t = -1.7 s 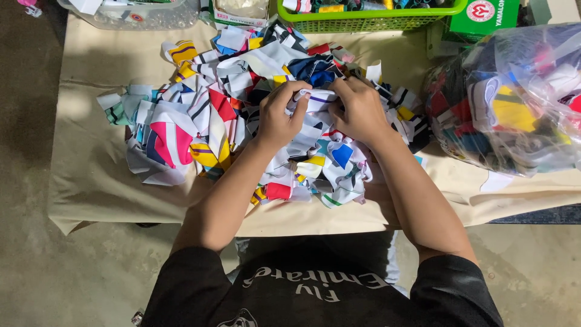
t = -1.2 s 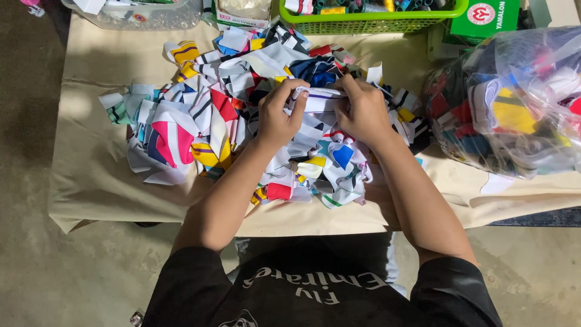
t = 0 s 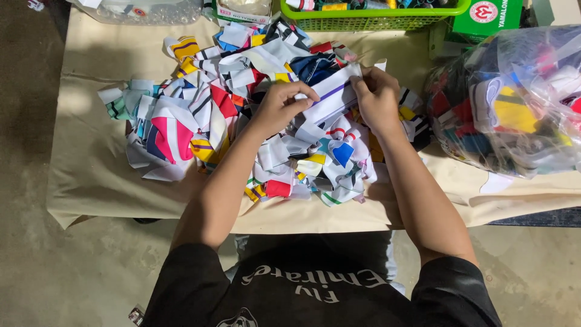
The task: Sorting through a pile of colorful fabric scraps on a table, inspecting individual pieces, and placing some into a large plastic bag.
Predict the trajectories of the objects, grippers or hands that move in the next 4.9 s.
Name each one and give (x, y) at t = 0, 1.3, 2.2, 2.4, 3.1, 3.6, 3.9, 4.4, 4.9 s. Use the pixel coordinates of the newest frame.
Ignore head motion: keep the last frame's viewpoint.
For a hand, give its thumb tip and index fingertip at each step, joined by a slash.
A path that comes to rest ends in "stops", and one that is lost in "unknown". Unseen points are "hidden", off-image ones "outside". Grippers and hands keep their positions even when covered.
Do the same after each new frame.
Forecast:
white fabric strip with purple stripe: (330, 94) (324, 98) (325, 104) (326, 103) (321, 104) (322, 94) (319, 94) (318, 104) (317, 101)
left hand: (311, 101)/(317, 99) (315, 104)/(323, 104) (318, 109)/(322, 104) (317, 108)/(320, 105) (315, 115)/(314, 91) (320, 104)/(317, 95) (314, 101)/(311, 90) (308, 97)/(308, 95) (311, 100)/(310, 89)
right hand: (355, 81)/(352, 79) (331, 108)/(331, 102) (332, 109)/(332, 103) (328, 112)/(328, 97) (330, 102)/(328, 95) (322, 105)/(317, 97) (326, 102)/(319, 92) (330, 99)/(317, 98) (323, 104)/(319, 94)

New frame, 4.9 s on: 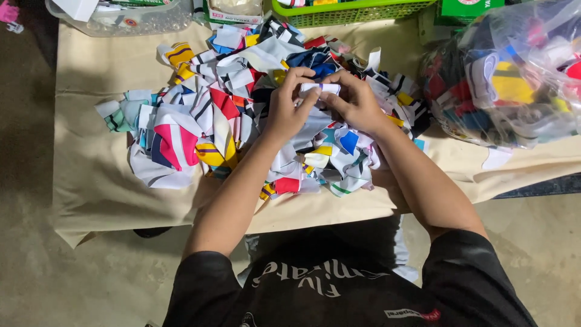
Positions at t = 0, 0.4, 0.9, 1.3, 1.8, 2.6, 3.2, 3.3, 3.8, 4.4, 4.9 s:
white fabric strip with purple stripe: (320, 90) (323, 98) (431, 70) (556, 38) stops
yellow fabric strip with purple stripe: hidden hidden (386, 130) (386, 130) (386, 130) (387, 133) (352, 85) (337, 96) (334, 88) (295, 61) (327, 86)
left hand: (314, 89)/(312, 78) (326, 99)/(326, 94) (331, 109)/(330, 111) (338, 121)/(345, 116) (371, 103)/(384, 100) (395, 122)/(395, 119) (349, 65)/(351, 70) (339, 79)/(343, 84) (328, 90)/(324, 76) (295, 63)/(270, 26) (303, 88)/(313, 55)
right hand: (325, 93)/(320, 83) (337, 110)/(335, 93) outside (419, 161)/(424, 147) (400, 145)/(406, 159) (394, 149)/(401, 161) (393, 150)/(396, 155) (393, 147)/(400, 143) (364, 67)/(351, 60) (360, 74)/(376, 49) (340, 105)/(330, 108)

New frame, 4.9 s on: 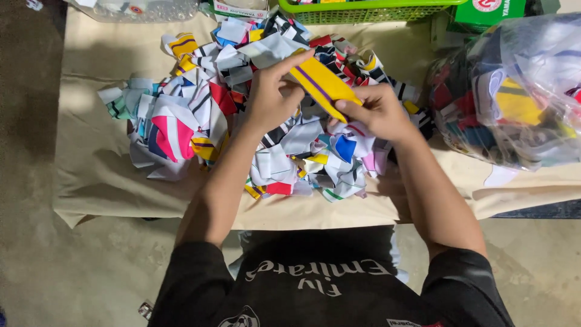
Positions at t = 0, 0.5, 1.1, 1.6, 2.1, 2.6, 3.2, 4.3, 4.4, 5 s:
yellow fabric strip with purple stripe: (324, 85) (334, 84) (303, 104) (409, 41) (337, 111) (370, 102) (347, 48) (317, 61) (320, 55) (274, 74)
left hand: (302, 85)/(314, 52) (308, 83)/(301, 68) (230, 62)/(228, 43) (339, 117)/(332, 100) (317, 99)/(315, 103) (301, 83)/(309, 99) (323, 94)/(319, 87) (314, 59)/(313, 58) (316, 54)/(318, 45) (235, 68)/(217, 43)
right hand: (336, 106)/(327, 109) (327, 95)/(316, 95) (374, 169)/(368, 169) (410, 27)/(405, 22) (331, 116)/(317, 116) (421, 124)/(414, 115) (347, 76)/(334, 35) (319, 104)/(315, 108) (322, 105)/(321, 112) (339, 108)/(329, 106)

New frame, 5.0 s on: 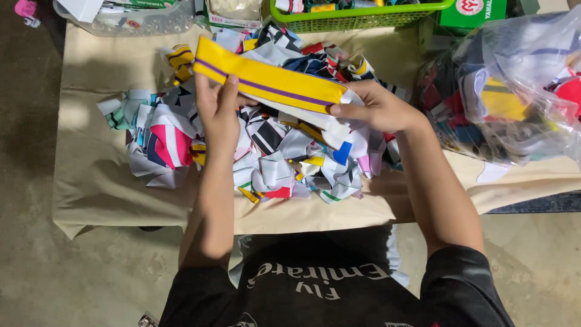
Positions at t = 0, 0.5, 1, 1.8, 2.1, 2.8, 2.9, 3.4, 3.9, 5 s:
yellow fabric strip with purple stripe: (270, 82) (263, 108) (293, 124) (276, 111) (293, 118) (305, 111) (299, 106) (317, 101) (331, 107) (319, 102)
left hand: (232, 78)/(214, 55) (318, 138)/(320, 114) (262, 97)/(261, 107) (209, 89)/(200, 88) (288, 105)/(298, 104) (298, 99)/(298, 107) (300, 95)/(296, 104) (301, 102)/(310, 101) (329, 101)/(337, 102) (325, 104)/(321, 102)
right hand: (333, 112)/(324, 111) (312, 138)/(300, 134) (341, 131)/(332, 133) (344, 121)/(342, 120) (330, 118)/(329, 118) (336, 115)/(333, 114) (338, 108)/(335, 106) (335, 105)/(336, 94) (343, 91)/(345, 85) (367, 73)/(361, 76)

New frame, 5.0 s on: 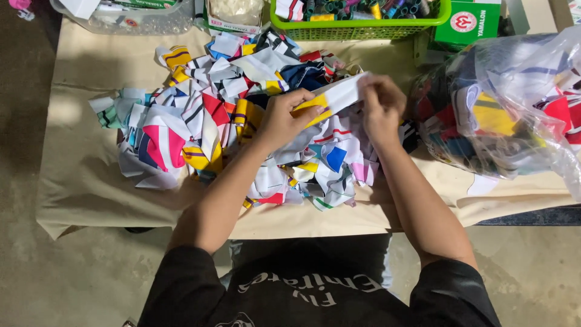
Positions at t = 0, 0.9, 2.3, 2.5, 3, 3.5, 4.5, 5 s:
yellow fabric strip with purple stripe: (316, 106) (295, 113) (298, 78) (285, 69) (308, 81) (303, 84) (385, 108) (309, 95)
left hand: (321, 109)/(318, 106) (209, 145)/(200, 127) (203, 60)/(204, 61) (177, 59)/(176, 60) (326, 93)/(320, 92) (325, 100)/(319, 101) (372, 99)/(396, 97) (263, 71)/(267, 69)
right hand: (364, 79)/(358, 82) (432, 62)/(425, 73) (417, 65)/(408, 68) (412, 66)/(403, 67) (328, 97)/(330, 96) (325, 109)/(324, 102) (364, 103)/(361, 83) (340, 106)/(345, 102)

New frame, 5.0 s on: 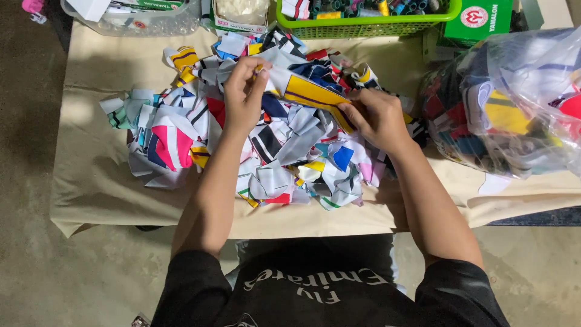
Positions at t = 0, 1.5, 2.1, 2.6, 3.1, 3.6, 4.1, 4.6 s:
yellow fabric strip with purple stripe: (311, 94) (330, 99) (359, 88) (325, 108) (319, 130) (324, 116) (323, 108) (324, 109)
left hand: (265, 71)/(269, 68) (297, 92)/(309, 89) (306, 109)/(310, 96) (310, 104)/(308, 115) (320, 131)/(330, 125) (316, 120)/(325, 119) (310, 109)/(321, 107) (309, 108)/(320, 106)
right hand: (343, 106)/(348, 101) (366, 102)/(361, 95) (404, 72)/(401, 73) (329, 115)/(332, 120) (332, 129)/(322, 116) (332, 122)/(335, 112) (335, 118)/(337, 114) (337, 114)/(339, 109)

